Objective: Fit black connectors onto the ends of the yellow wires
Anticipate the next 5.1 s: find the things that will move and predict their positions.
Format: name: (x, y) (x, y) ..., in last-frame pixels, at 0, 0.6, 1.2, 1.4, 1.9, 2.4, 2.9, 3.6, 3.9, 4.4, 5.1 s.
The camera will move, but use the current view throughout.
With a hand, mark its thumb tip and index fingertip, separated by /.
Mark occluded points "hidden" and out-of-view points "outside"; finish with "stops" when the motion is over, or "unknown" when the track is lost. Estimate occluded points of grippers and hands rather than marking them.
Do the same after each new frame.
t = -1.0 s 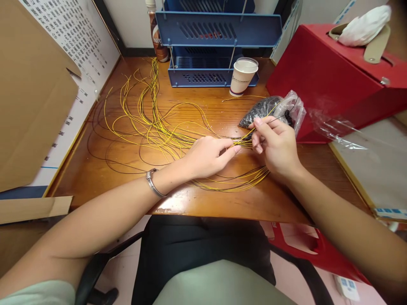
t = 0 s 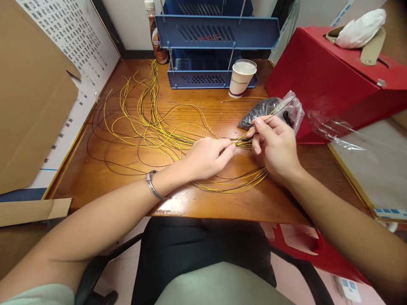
yellow and black wire pair: (263, 120) (257, 124) (256, 124) (257, 123) (265, 119) (256, 122) (255, 122) (256, 122) (258, 124) (255, 124) (253, 125)
left hand: (235, 148)/(221, 160) (241, 147)/(227, 163) (238, 150)/(227, 162) (236, 150)/(225, 163) (236, 153)/(222, 164) (236, 152)/(231, 162) (238, 153)/(228, 163) stops
right hand: (253, 117)/(255, 125) (239, 131)/(241, 141) (237, 133)/(240, 142) (243, 127)/(242, 136) (257, 114)/(252, 128) (231, 138)/(238, 151) (230, 138)/(237, 151) (231, 138)/(238, 150) (238, 131)/(243, 146) (232, 136)/(239, 150) (231, 139)/(239, 151)

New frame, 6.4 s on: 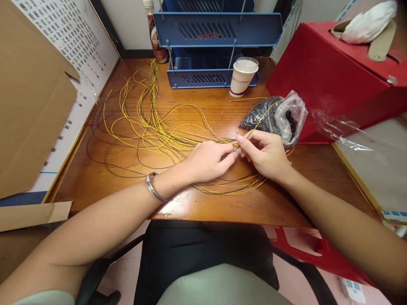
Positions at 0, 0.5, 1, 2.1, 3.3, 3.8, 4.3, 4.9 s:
bundle of yellow and black wires: (173, 142) (167, 137) (161, 134) (162, 130) (164, 132) (164, 132) (164, 127) (164, 127)
yellow and black wire pair: (258, 124) (253, 107) (246, 111) (253, 108) (255, 113) (264, 113) (265, 113) (280, 120)
left hand: (238, 154)/(228, 164) (228, 135)/(221, 148) (220, 141)/(218, 152) (218, 144)/(216, 152) (218, 146)/(207, 156) (216, 145)/(204, 154) (213, 142)/(199, 149) (208, 141)/(199, 149)
right hand: (234, 138)/(240, 153) (231, 113)/(238, 135) (215, 126)/(220, 139) (227, 119)/(228, 147) (220, 134)/(228, 152) (224, 128)/(228, 143) (227, 127)/(230, 145) (217, 138)/(217, 152)

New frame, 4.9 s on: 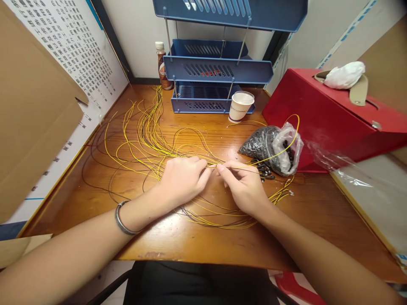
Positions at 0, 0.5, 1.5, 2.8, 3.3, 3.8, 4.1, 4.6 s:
yellow and black wire pair: (280, 153) (299, 156) (301, 183) (302, 186) (298, 191) (294, 199) (292, 202) (291, 205)
left hand: (209, 167)/(199, 174) (209, 163)/(199, 171) (207, 164)/(197, 169) (218, 172)/(207, 184) (218, 174)/(213, 182) (220, 177)/(216, 181) (220, 177)/(213, 184) (219, 178)/(213, 184)
right hand: (218, 167)/(218, 181) (236, 159)/(237, 178) (236, 159)/(235, 181) (243, 149)/(234, 171) (242, 151)/(237, 180) (232, 161)/(244, 194) (231, 163)/(243, 193) (225, 166)/(237, 193)

